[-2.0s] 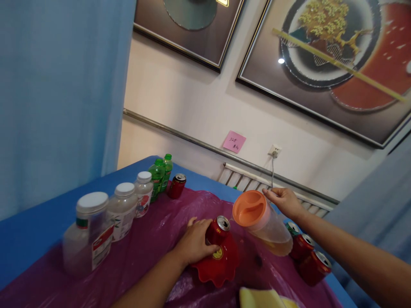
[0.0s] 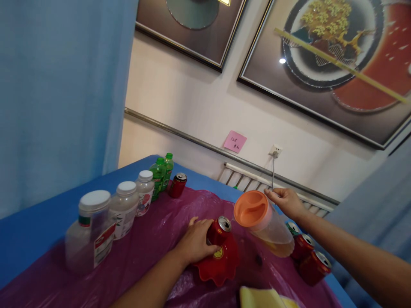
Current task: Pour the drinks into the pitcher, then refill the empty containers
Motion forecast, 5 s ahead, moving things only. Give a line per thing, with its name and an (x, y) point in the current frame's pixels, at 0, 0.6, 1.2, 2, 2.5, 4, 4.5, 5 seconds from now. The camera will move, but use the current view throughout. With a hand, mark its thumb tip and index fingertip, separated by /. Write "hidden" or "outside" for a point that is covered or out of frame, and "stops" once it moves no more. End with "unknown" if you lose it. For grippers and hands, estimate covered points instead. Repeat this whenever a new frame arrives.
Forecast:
red can with silver top: (220, 231) (219, 231) (219, 231) (220, 231) (220, 232) (221, 228) (225, 223) (227, 224)
left hand: (218, 251)/(218, 230) (218, 251)/(218, 230) (218, 251)/(217, 230) (218, 251)/(218, 230) (218, 252)/(218, 230) (217, 247)/(218, 222) (216, 239)/(217, 216) (216, 237)/(215, 215)

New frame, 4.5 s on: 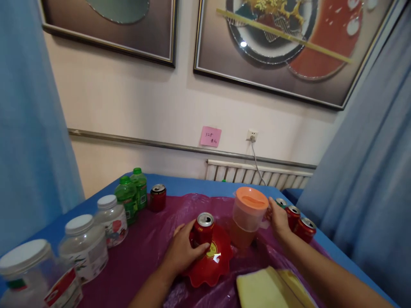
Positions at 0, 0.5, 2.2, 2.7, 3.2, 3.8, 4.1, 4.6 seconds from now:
red can with silver top: (204, 230) (204, 231) (319, 246) (319, 251) stops
red can with black rim: (158, 198) (158, 198) (158, 198) (158, 198) (158, 198) (159, 200) (191, 204) (206, 234)
left hand: (205, 244)/(202, 221) (205, 243)/(201, 220) (200, 226)/(197, 220) (198, 232)/(200, 226) (195, 237)/(199, 232) (191, 240)/(196, 235) (183, 228)/(172, 213) (208, 248)/(202, 219)

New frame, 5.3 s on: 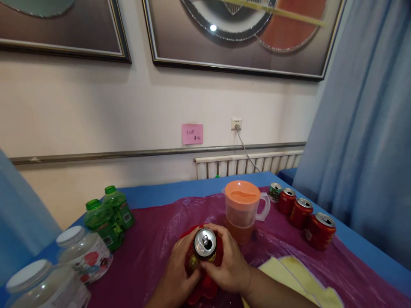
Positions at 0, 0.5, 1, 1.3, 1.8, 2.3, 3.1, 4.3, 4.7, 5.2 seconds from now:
red can with black rim: (204, 250) (193, 242) (195, 241) (194, 242) (194, 243) (197, 245) (198, 246) stops
left hand: (202, 262)/(199, 231) (202, 254)/(190, 230) (199, 253)/(189, 230) (198, 254)/(190, 231) (198, 257)/(192, 233) (199, 262)/(194, 235) (201, 266)/(195, 237) stops
right hand: (206, 264)/(209, 230) (218, 260)/(217, 229) (262, 196)/(263, 204) (258, 190)/(264, 203) (246, 173)/(261, 184) (233, 180)/(253, 184) (224, 187)/(245, 185) stops

